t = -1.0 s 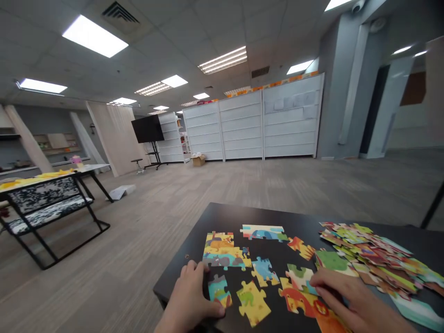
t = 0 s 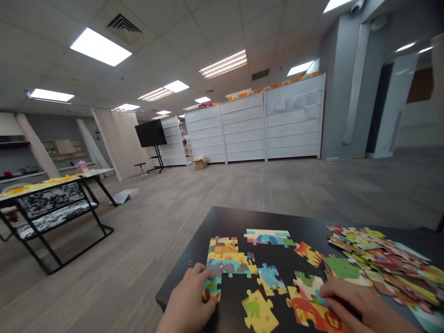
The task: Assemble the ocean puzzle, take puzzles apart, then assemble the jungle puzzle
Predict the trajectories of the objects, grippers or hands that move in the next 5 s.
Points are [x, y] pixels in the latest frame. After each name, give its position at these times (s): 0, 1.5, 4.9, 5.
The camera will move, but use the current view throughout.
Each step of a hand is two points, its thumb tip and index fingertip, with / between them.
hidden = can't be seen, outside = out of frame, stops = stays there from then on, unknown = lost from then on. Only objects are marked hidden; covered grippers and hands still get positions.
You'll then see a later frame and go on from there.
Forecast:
yellow puzzle piece with green patch: [259, 312] [276, 327] hidden hidden
red and orange lion puzzle section: [311, 312] [334, 323] hidden hidden
left hand: [212, 300]/[216, 285] outside/[284, 318] [233, 242]/[235, 238] [235, 249]/[236, 240]
right hand: [326, 302]/[322, 300] [338, 310]/[314, 284] unknown

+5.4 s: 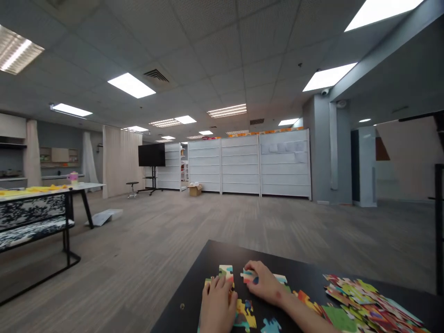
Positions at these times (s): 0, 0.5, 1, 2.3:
puzzle strip with sky and blue dome: [253, 277] [248, 274] [263, 275] [252, 276]
right hand: [253, 284]/[246, 272] [240, 277]/[235, 276] [237, 277]/[234, 278] [271, 286]/[258, 279]

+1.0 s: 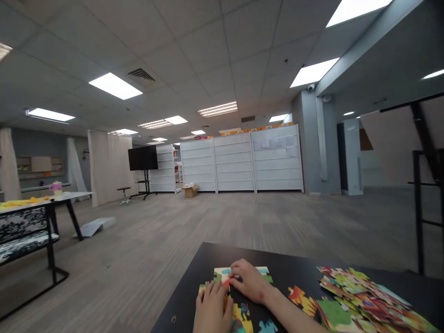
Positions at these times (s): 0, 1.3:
puzzle strip with sky and blue dome: [258, 275] [247, 277]
right hand: [232, 280]/[229, 281] [266, 286]/[253, 281]

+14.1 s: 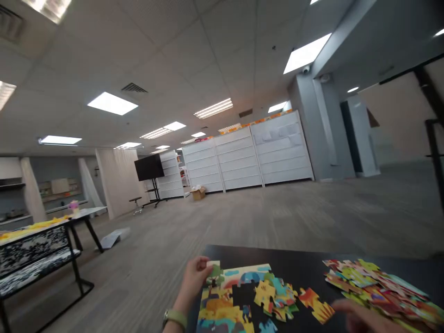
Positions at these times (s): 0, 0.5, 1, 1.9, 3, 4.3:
yellow puzzle piece with grass tuft: [264, 294] [264, 294] [264, 294] [264, 294] [247, 276] [226, 300]
orange and red striped puzzle piece: [316, 304] [307, 303] [298, 302] hidden hidden hidden
left hand: [218, 262]/[214, 263] [208, 274]/[208, 269] [208, 275]/[209, 272] [236, 319]/[235, 296] [245, 277]/[251, 274] [220, 303]/[218, 291]

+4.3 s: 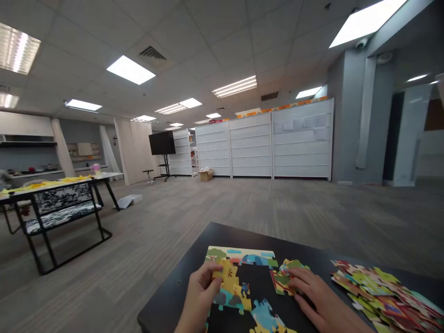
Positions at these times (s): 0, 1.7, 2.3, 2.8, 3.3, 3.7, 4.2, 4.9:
blue puzzle piece: [263, 314] [277, 308] [289, 313] stops
yellow puzzle piece with grass tuft: [228, 275] [253, 287] [256, 296] [259, 298] [253, 301] stops
left hand: [223, 277]/[221, 266] [252, 299]/[247, 273] [247, 314]/[253, 301] [246, 317]/[257, 306] [248, 311]/[255, 310] [240, 309]/[247, 307] [239, 310]/[246, 308] [237, 315]/[246, 309]
right hand: [294, 296]/[286, 289] [296, 328]/[283, 324] [297, 315]/[305, 330] [300, 292]/[307, 316] outside outside/[305, 329] outside/[344, 325] outside/[309, 331]

